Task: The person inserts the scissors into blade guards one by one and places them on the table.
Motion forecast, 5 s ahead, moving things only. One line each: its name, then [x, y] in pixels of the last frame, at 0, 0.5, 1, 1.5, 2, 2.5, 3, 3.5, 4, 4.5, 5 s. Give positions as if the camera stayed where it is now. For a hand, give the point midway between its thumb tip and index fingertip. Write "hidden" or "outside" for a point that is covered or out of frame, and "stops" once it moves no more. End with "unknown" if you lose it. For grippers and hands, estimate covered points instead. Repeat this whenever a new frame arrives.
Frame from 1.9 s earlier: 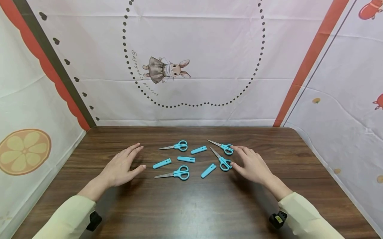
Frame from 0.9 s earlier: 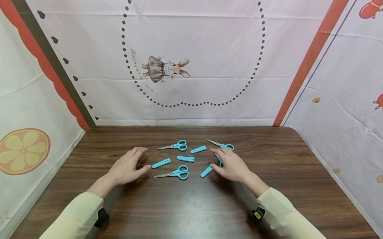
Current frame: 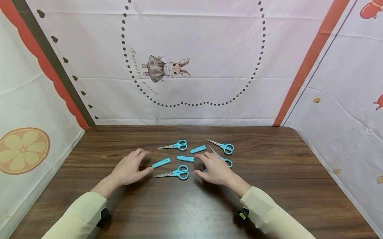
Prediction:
left hand: [149, 161] [151, 162] [154, 162] [155, 164] [155, 166] stops
right hand: [192, 165] [185, 168] [182, 168] [180, 169] [179, 171] [178, 173] [177, 172] [177, 171] [179, 171] stops

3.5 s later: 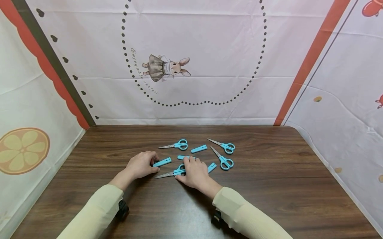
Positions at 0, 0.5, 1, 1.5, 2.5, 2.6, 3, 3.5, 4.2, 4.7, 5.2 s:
scissors with light blue handles: [176, 173] [177, 172] [177, 172] [179, 172] [183, 169] [183, 169] [187, 166] [194, 164] [200, 161] [204, 159] [207, 158]
right hand: [178, 171] [180, 171] [180, 170] [182, 170] [186, 168] [186, 167] [190, 165] [197, 162] [204, 160] [207, 157] [210, 156]

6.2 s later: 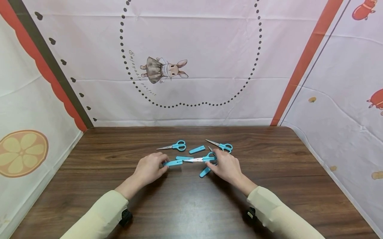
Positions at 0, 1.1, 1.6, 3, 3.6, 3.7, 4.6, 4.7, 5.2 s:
light blue blade guard: [173, 163] [178, 162] [180, 163] [184, 163] stops
left hand: [166, 166] [171, 165] [173, 165] [176, 164] [176, 164] stops

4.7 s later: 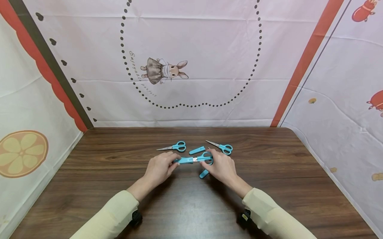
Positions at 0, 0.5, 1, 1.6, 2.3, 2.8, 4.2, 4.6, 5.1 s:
scissors with light blue handles: [200, 159] [199, 160] [199, 159] [198, 158] [194, 160] [188, 163] [175, 167] [172, 170] [168, 169]
light blue blade guard: [184, 161] [185, 162] [186, 160] [187, 160] [184, 162] [178, 164] [164, 168] [161, 170] [157, 170]
left hand: [177, 163] [178, 163] [179, 162] [181, 161] [178, 163] [170, 166] [157, 170] [152, 172] [149, 172]
right hand: [202, 157] [201, 158] [200, 157] [199, 156] [195, 158] [189, 161] [178, 167] [175, 169] [172, 168]

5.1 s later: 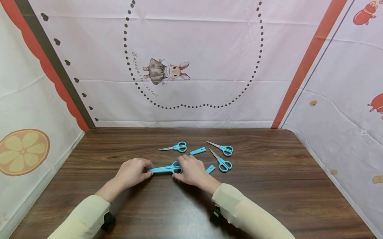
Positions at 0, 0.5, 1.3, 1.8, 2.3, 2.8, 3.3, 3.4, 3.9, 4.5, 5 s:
left hand: [150, 172] [148, 175] [147, 176] [147, 176] [149, 174] [154, 168] [161, 162] [162, 161] [168, 159] [175, 158] [181, 159]
right hand: [173, 168] [171, 169] [172, 169] [172, 169] [173, 167] [178, 162] [184, 154] [185, 154] [188, 150] [191, 148] [191, 146]

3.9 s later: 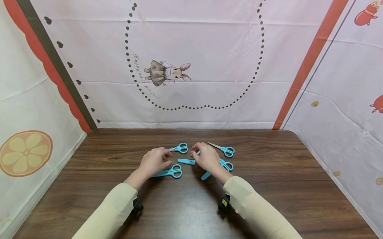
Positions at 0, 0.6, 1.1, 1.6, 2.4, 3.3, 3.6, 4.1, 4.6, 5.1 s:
light blue blade guard: [186, 161] [186, 161] [187, 162] [188, 161] [188, 161] [177, 156] [172, 155] [166, 156] [162, 155] [162, 155]
left hand: [169, 160] [177, 159] [182, 160] [183, 162] [183, 162] [172, 157] [166, 157] [161, 158] [157, 158] [157, 158]
right hand: [190, 151] [192, 149] [192, 147] [192, 144] [190, 141] [187, 142] [185, 143] [181, 143] stops

